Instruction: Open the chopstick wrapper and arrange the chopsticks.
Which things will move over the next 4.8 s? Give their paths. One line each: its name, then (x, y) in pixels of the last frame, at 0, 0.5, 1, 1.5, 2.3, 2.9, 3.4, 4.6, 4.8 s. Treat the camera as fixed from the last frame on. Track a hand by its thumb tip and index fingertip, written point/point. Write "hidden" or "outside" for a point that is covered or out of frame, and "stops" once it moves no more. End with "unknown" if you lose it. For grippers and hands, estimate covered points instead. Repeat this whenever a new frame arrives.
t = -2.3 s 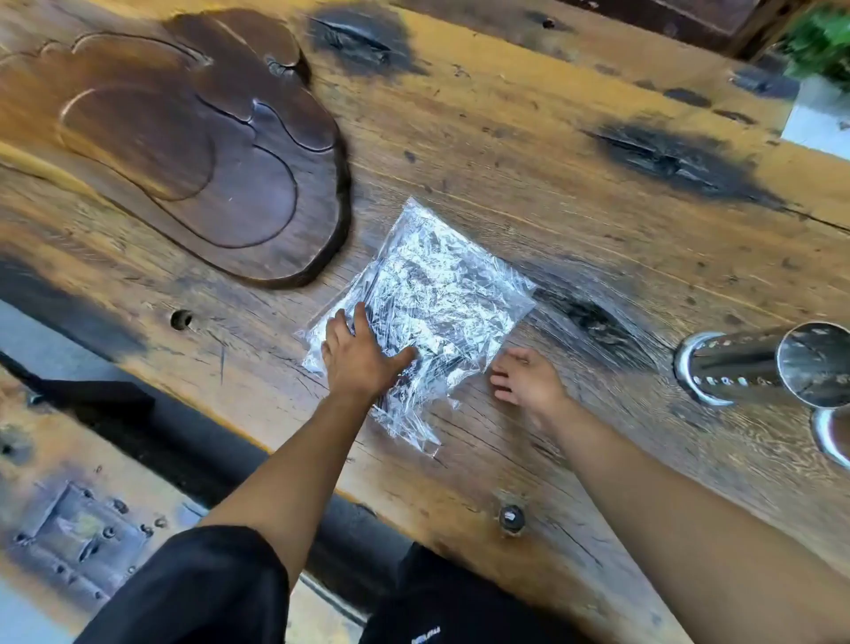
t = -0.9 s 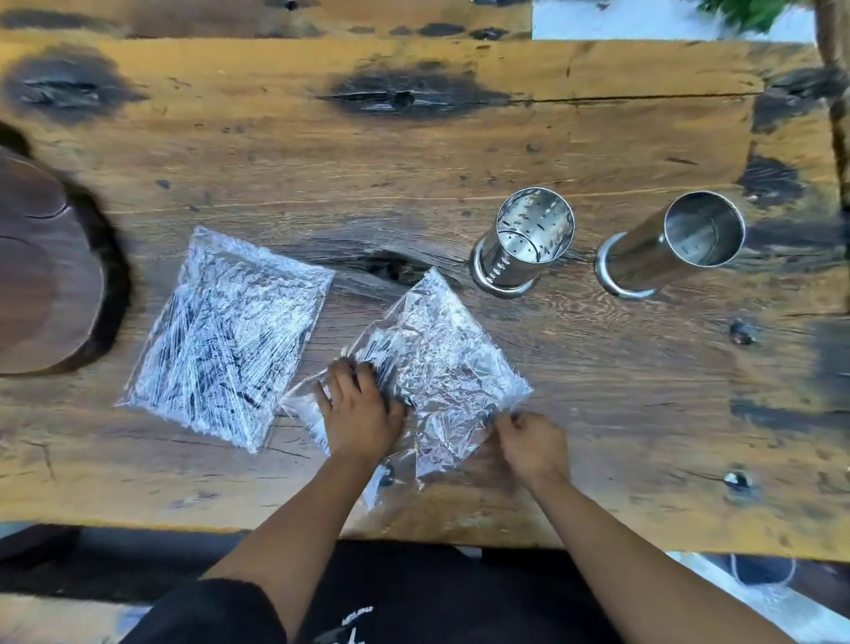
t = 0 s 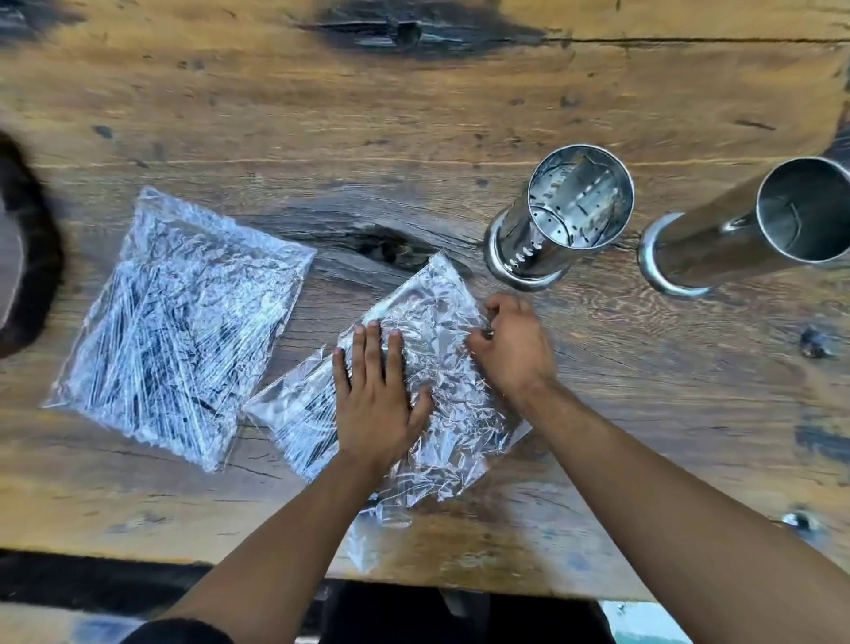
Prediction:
clear plastic chopstick bag: (398, 385) (416, 409) (363, 342) (391, 394) (409, 401) (398, 402) (400, 399) (409, 415) (409, 416)
bundle of dark wrapped chopsticks: (339, 405) (340, 414) (305, 376) (360, 414) (364, 416) (365, 414) (364, 405) (368, 429) (365, 427)
left hand: (422, 383)/(388, 331) (350, 388)/(343, 371) (311, 408)/(298, 389) (396, 488)/(396, 460) (439, 461)/(407, 443) (442, 464)/(407, 448) (422, 404)/(402, 407) (430, 386)/(406, 333) (426, 391)/(402, 337)
right hand: (474, 332)/(487, 309) (485, 344)/(484, 333) (490, 310)/(478, 290) (529, 376)/(517, 369) (502, 389)/(507, 389) (496, 391)/(517, 370) (507, 356)/(512, 325) (468, 308)/(472, 310) (494, 312)/(503, 312)

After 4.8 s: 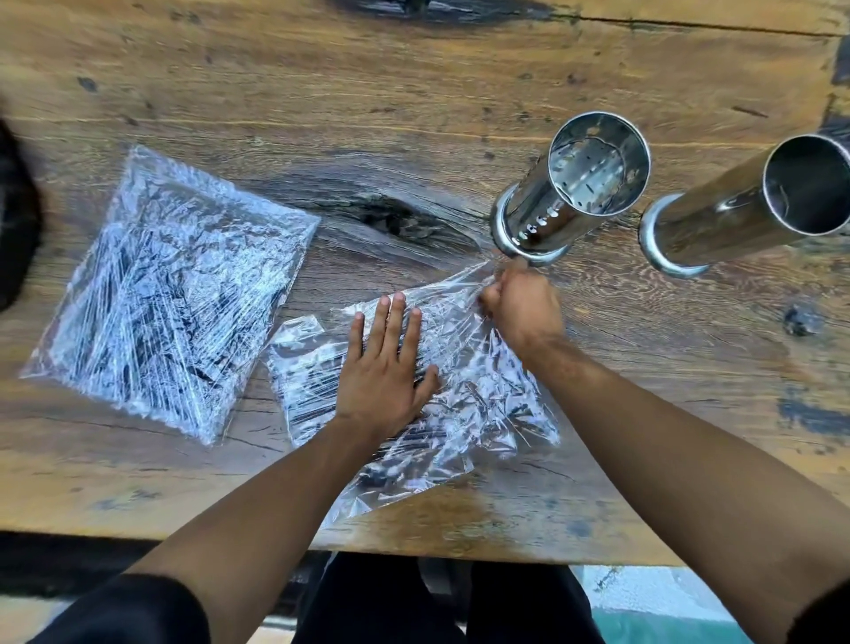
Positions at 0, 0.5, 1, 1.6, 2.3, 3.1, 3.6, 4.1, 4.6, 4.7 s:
clear plastic chopstick bag: (414, 388) (410, 389) (410, 381) (412, 385) (414, 387) (414, 389) (405, 378) (421, 372) (410, 355) (409, 355)
left hand: (432, 362)/(408, 309) (431, 364)/(407, 309) (433, 364)/(409, 309) (433, 365)/(409, 310) (434, 365)/(408, 309) (436, 375)/(394, 302) (408, 456)/(348, 350) (384, 424)/(366, 384) (398, 424)/(348, 341) (400, 422)/(351, 345)
right hand: (501, 285)/(510, 285) (491, 331)/(513, 349) (540, 328)/(563, 342) (529, 381)/(552, 397) (531, 389)/(568, 421) (559, 366)/(545, 355) (520, 348)/(505, 336) (508, 364)/(502, 357) (510, 362)/(504, 356) (501, 366)/(500, 352)

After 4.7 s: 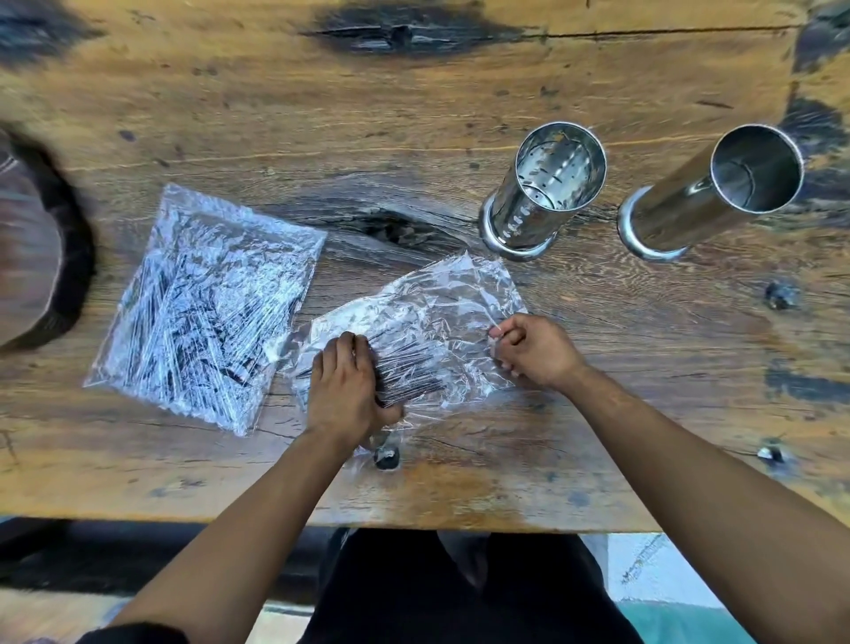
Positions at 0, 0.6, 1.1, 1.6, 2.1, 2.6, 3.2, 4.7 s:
clear plastic chopstick bag: (412, 348) (425, 345) (423, 354) (422, 362) (421, 366) (417, 373) (417, 384) (413, 381)
bundle of dark wrapped chopsticks: (372, 376) (390, 367) (391, 368) (394, 369) (395, 369) (394, 374) (403, 373) (406, 374)
left hand: (407, 408)/(359, 342) (403, 387)/(384, 358) (399, 389)/(383, 359) (403, 385)/(388, 363) (402, 381)/(386, 364) (398, 397)/(384, 363) (417, 407)/(384, 350) (421, 407)/(381, 339)
right hand: (496, 353)/(493, 341) (462, 365)/(455, 319) (454, 346)/(427, 326) (456, 357)/(443, 362) (456, 356)/(447, 362) (438, 361)/(434, 362) (451, 368)/(449, 368) (450, 363)/(449, 357)

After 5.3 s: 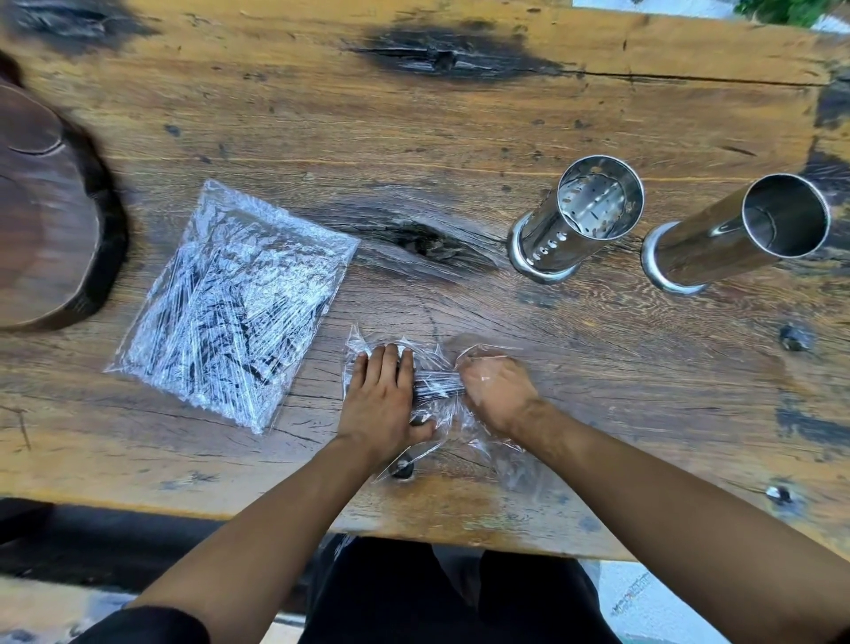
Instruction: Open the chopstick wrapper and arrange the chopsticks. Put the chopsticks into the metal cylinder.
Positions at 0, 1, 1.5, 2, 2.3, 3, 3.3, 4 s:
clear plastic chopstick bag: (436, 398) (424, 394) (430, 394) (426, 392) (425, 416) (424, 419) (426, 405) (426, 364)
bundle of dark wrapped chopsticks: (428, 385) (462, 387) (462, 402) (461, 397) (522, 397) (568, 383) (587, 377) (557, 386)
left hand: (440, 424)/(402, 348) (413, 432)/(380, 347) (415, 413)/(396, 356) (418, 413)/(382, 350) (421, 445)/(377, 356) (427, 432)/(357, 373) (420, 408)/(345, 386) (574, 370)/(552, 390)
right hand: (469, 370)/(469, 380) (502, 404)/(504, 392) (489, 420)/(499, 410) (487, 414)/(500, 405) (531, 428)/(526, 412) (569, 423)/(580, 402) (579, 403)/(580, 409) (551, 422)/(543, 418)

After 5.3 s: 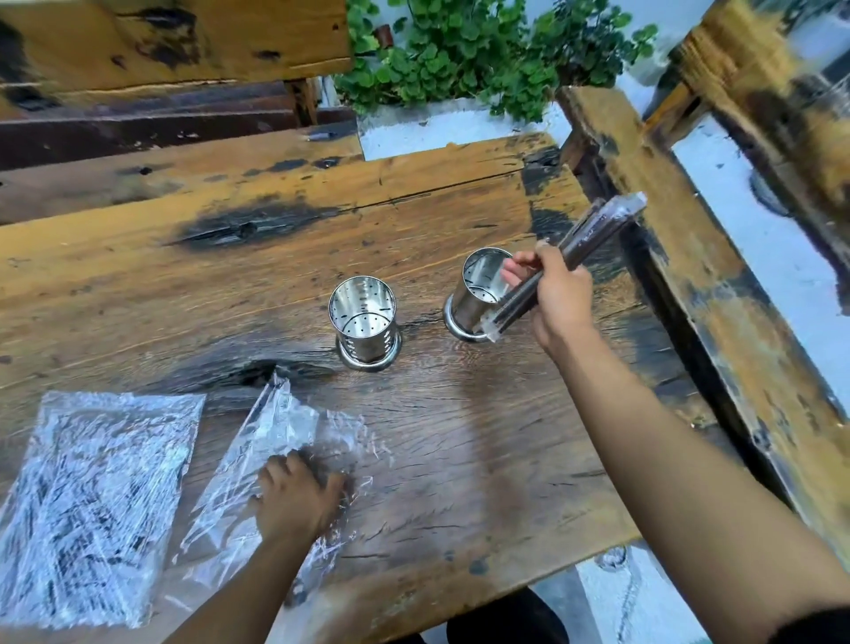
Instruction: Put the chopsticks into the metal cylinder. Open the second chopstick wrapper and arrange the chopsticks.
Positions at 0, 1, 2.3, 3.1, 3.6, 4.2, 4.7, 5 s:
clear plastic chopstick bag: (282, 478) (303, 461) (301, 475) (215, 324) (210, 318) stops
clear plastic chopstick bag: (93, 505) (93, 505) (93, 505) (93, 505) (95, 503) (165, 547) (280, 530) (301, 508)
bundle of dark wrapped chopsticks: (564, 266) (505, 260) (481, 264) stops
bundle of dark wrapped chopsticks: (80, 531) (80, 531) (80, 531) (80, 531) (89, 530) (162, 582) (270, 561) (293, 544)
left hand: (338, 472)/(294, 463) (355, 465)/(310, 437) (264, 508)/(237, 488) (140, 359)/(148, 344) (88, 403)/(79, 388) (104, 578)/(67, 574) (239, 530)/(220, 495) (274, 500)/(251, 464)
right hand: (534, 250)/(525, 259) (476, 264)/(491, 264) (367, 446)/(368, 447) (282, 309)/(284, 309) (321, 334)/(320, 334) (190, 514)/(217, 512) (360, 495)/(377, 523) (358, 464)/(368, 450)

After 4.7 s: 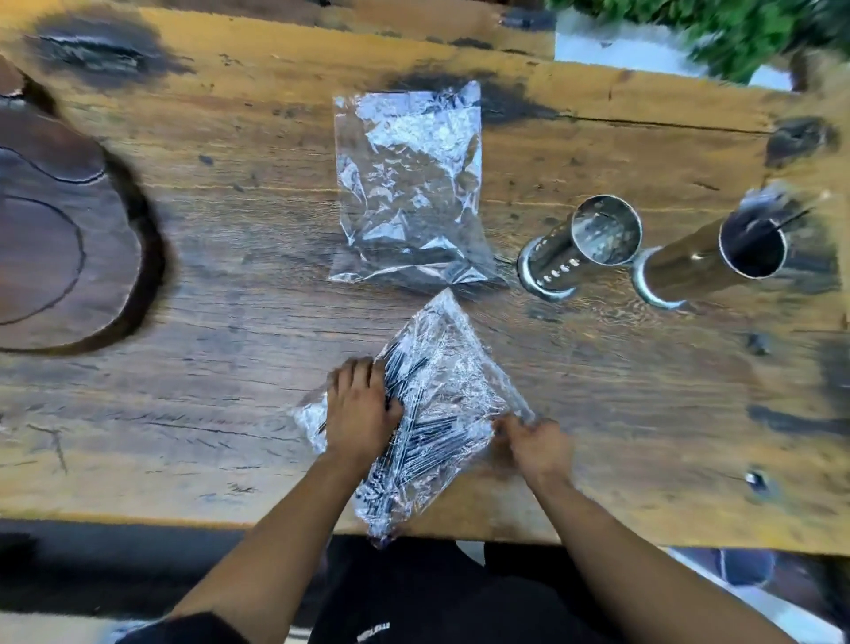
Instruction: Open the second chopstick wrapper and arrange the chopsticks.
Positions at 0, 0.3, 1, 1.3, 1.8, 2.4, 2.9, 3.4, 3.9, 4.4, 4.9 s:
clear plastic chopstick bag: (414, 412) (441, 401) (438, 393) (448, 390) (446, 394) (451, 387) (452, 405) (455, 394) (452, 394) (459, 389) (467, 384)
bundle of dark wrapped chopsticks: (402, 436) (431, 429) (413, 403) (412, 403) (413, 401) (420, 398) (419, 404) (431, 392) (434, 389) (437, 393) (452, 385)
left hand: (398, 400)/(382, 362) (435, 386)/(421, 345) (493, 423)/(459, 358) (486, 429)/(461, 360) (487, 427)/(463, 359) (497, 427)/(452, 349) (434, 466)/(423, 362) (450, 451)/(432, 350) (441, 458)/(433, 356) (442, 440)/(434, 353) (438, 421)/(425, 354)
right hand: (511, 411)/(523, 441) (521, 383)/(530, 373) (535, 377)/(540, 371) (568, 365)/(574, 379) (554, 405)/(565, 375) (561, 366)/(548, 362) (520, 394)/(511, 373) (529, 375)/(522, 365) (525, 376)/(520, 360) (524, 380)/(516, 357) (520, 392)/(519, 331)

